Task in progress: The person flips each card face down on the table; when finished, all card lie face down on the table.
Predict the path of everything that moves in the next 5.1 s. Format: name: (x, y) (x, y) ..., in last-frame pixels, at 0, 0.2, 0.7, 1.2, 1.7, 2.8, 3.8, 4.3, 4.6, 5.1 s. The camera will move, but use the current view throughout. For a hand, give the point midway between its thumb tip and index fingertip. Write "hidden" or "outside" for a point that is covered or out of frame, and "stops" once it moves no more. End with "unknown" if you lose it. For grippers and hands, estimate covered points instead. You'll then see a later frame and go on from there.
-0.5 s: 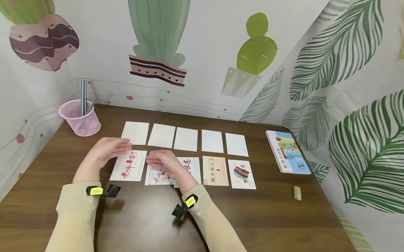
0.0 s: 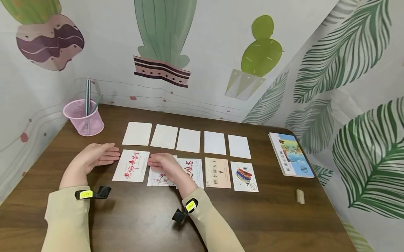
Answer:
cream card with red calligraphy: (131, 166) (132, 166) (130, 164) (131, 164) (129, 164) (127, 161) (126, 158) (127, 160) stops
left hand: (116, 147) (117, 148) (116, 148) (116, 148) (115, 148) (125, 144) (126, 146) (121, 153) (120, 155) (117, 153)
right hand: (150, 158) (150, 158) (150, 155) (146, 156) (141, 158) (138, 149) (137, 148) (137, 152) (137, 155) (137, 157)

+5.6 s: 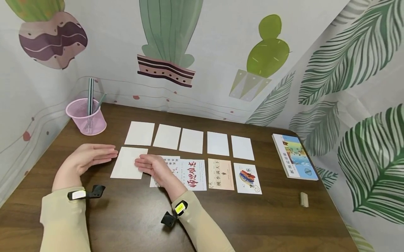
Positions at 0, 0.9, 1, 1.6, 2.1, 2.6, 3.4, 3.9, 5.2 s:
card with pink blossoms: (165, 172) (165, 172) (165, 172) (164, 171) (164, 167) (164, 166) (164, 164) (163, 164) (163, 161)
left hand: (115, 149) (148, 152) (149, 153) (151, 154) (149, 152) (149, 152) (162, 152) (161, 151) (162, 147)
right hand: (141, 156) (186, 160) (186, 161) (185, 162) (184, 158) (177, 158) (175, 158) (177, 152) (174, 147)

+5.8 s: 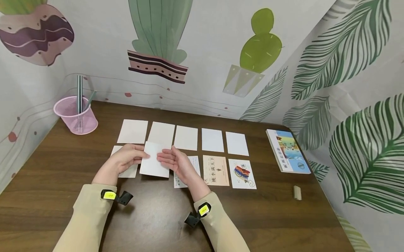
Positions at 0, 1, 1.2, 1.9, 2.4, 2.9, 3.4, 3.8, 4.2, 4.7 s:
left hand: (151, 154) (146, 153) (144, 152) (153, 149) (168, 155) (172, 157) (172, 155) stops
right hand: (167, 149) (165, 154) (165, 155) (172, 150) (199, 153) (207, 157) (205, 156) (205, 154) (200, 156) (197, 159)

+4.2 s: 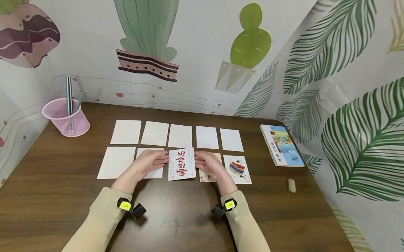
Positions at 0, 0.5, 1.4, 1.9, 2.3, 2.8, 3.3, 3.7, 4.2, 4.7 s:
left hand: (166, 154) (167, 153) (179, 154) (178, 152) (180, 150) (180, 151) (175, 158) (173, 160) (169, 157) (169, 157)

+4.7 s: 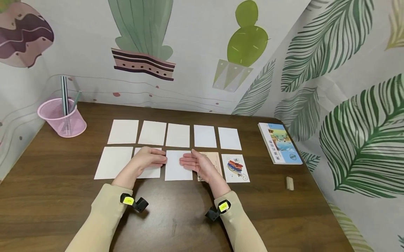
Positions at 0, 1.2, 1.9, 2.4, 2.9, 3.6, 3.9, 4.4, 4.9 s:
peach card with dark lettering: (210, 167) (210, 167) (210, 166) (211, 165) (211, 165) (211, 163) (212, 162) (212, 159) (214, 156)
left hand: (166, 156) (195, 156) (197, 159) (196, 159) (198, 158) (210, 155) (209, 154) (213, 151) (216, 149)
right hand: (188, 153) (228, 154) (228, 155) (224, 155) (219, 157) (221, 153) (222, 151) (222, 149) (224, 147)

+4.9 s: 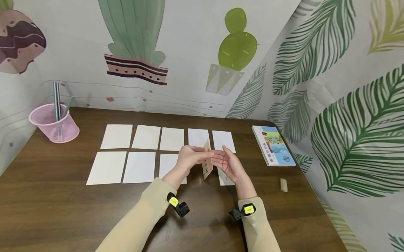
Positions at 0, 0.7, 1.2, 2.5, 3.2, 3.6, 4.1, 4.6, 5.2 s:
peach card with dark lettering: (207, 159) (204, 165) (203, 167) stops
left hand: (209, 152) (199, 159) (196, 164) (193, 159) (217, 161) (219, 163) stops
right hand: (218, 149) (213, 154) (212, 156) (212, 156) (239, 156) (249, 159) stops

